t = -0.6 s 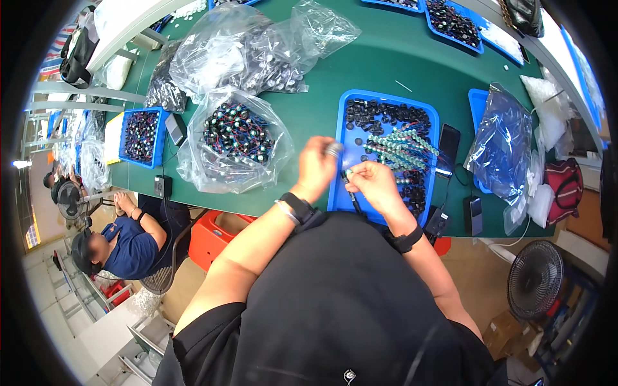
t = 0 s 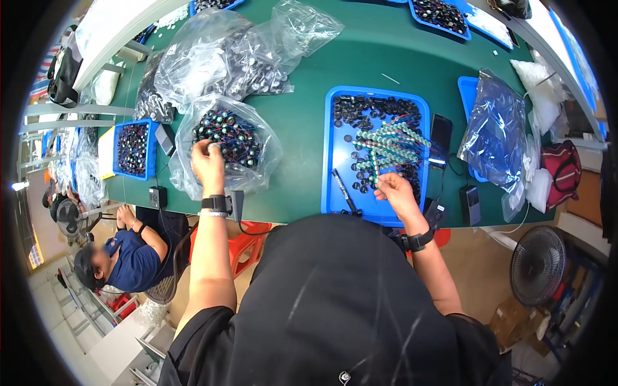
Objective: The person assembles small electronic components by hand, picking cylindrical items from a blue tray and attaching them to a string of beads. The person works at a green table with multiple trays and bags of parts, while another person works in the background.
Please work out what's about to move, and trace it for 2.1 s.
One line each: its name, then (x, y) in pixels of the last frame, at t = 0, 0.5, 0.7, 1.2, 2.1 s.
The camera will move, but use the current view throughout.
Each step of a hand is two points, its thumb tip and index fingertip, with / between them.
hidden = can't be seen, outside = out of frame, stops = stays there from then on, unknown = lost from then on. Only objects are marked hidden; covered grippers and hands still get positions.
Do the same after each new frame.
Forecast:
strip of small green round circuit boards: (375, 165) (375, 166) (375, 166) (364, 170) (357, 170)
left hand: (216, 146)/(211, 140) (345, 147)/(348, 133) (345, 148)/(348, 140) (346, 167)/(354, 162) (345, 182)/(353, 166)
right hand: (379, 182)/(377, 181) (373, 186)/(370, 180) (375, 186)/(373, 181) (366, 172)/(362, 168) (359, 173)/(358, 172)

